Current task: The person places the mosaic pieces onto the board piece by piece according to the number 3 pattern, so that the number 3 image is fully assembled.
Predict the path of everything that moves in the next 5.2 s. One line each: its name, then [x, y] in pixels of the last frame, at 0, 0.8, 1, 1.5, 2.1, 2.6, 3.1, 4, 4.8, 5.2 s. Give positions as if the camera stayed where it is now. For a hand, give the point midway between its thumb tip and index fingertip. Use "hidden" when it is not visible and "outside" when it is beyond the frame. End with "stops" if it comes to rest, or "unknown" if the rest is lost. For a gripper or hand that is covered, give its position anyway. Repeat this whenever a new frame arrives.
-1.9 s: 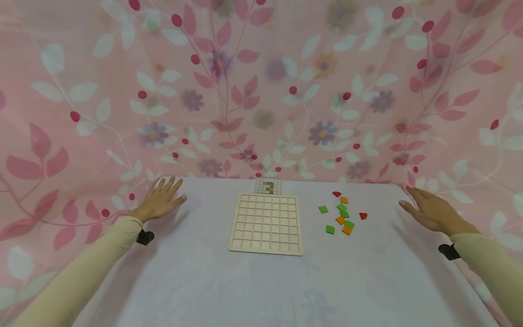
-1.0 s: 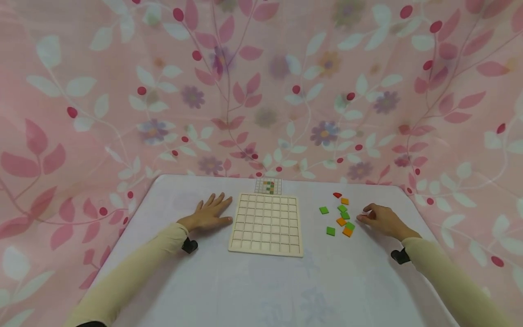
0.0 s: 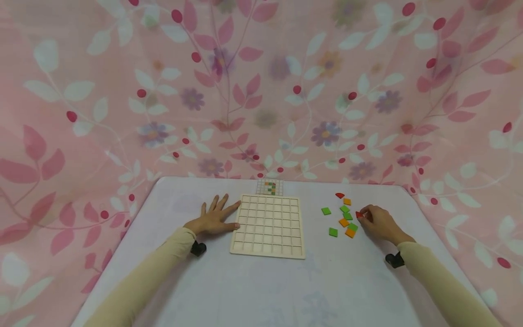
red quarter-circle mosaic tile: [359, 214] [346, 204] [333, 201] [305, 199] [285, 203] [279, 206] stops
right hand: [359, 218] [346, 210] [332, 205] [304, 203] [283, 207] [277, 210] [276, 209] [276, 208] [310, 196] [326, 206]

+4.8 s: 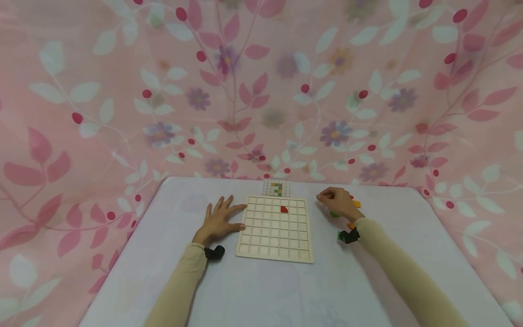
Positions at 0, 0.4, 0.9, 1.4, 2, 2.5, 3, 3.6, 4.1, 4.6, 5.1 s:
green square mosaic tile: [334, 214] [334, 214] [333, 214] [333, 217] [326, 212] [309, 209] [295, 206] [279, 205] [276, 209] stops
right hand: [318, 198] [334, 209] [335, 217] [335, 219] [327, 215] [310, 211] [296, 209] [280, 208] [277, 211] stops

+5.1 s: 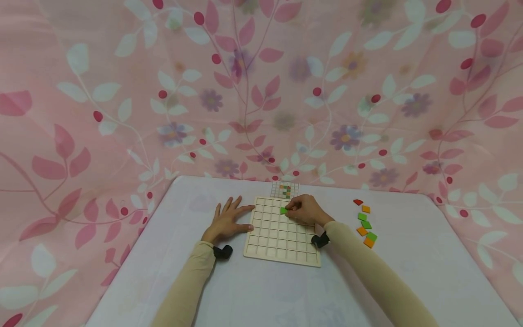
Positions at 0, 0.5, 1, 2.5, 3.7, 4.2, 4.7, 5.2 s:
orange square mosaic tile: hidden hidden hidden [363, 230] [350, 228] [341, 222] [320, 213] [300, 206]
right hand: [284, 214] [284, 213] [309, 207] [361, 233] [352, 231] [343, 224] [322, 215] [303, 209]

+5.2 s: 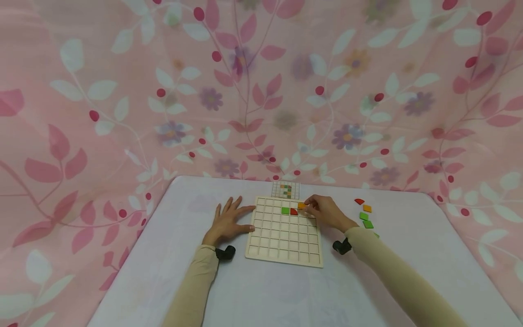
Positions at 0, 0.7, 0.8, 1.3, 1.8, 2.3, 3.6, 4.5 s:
orange square mosaic tile: [302, 206] [284, 206] [282, 207] [277, 209] stops
right hand: [305, 209] [285, 209] [282, 209] [277, 211] [278, 212] [276, 211] [346, 203] [361, 217]

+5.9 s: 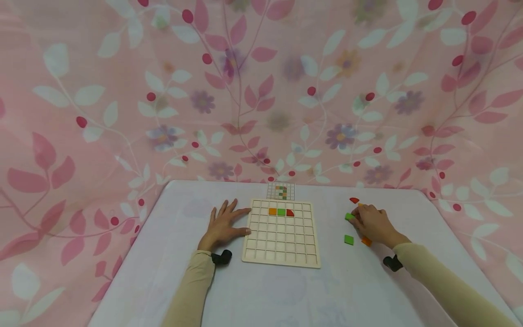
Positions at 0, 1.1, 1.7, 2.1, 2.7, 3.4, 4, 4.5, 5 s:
green square mosaic tile: [349, 217] [310, 218] [289, 221] stops
right hand: [352, 220] [312, 220] [291, 224] [290, 224] [290, 223] [291, 224] [291, 227] [320, 226] [356, 213]

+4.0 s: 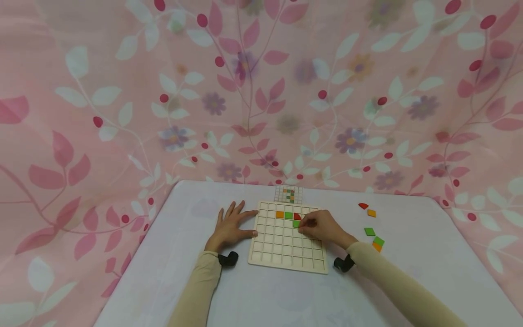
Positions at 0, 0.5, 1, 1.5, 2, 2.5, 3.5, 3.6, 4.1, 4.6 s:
orange square mosaic tile: [372, 213] [372, 213] [372, 213] [372, 213] [368, 214] [367, 218] [328, 222] [323, 224] [305, 233] [299, 234]
right hand: [298, 231] [328, 230] [366, 219] [375, 215] [371, 218] [370, 221] [331, 224] [326, 225] [307, 235] [301, 236]

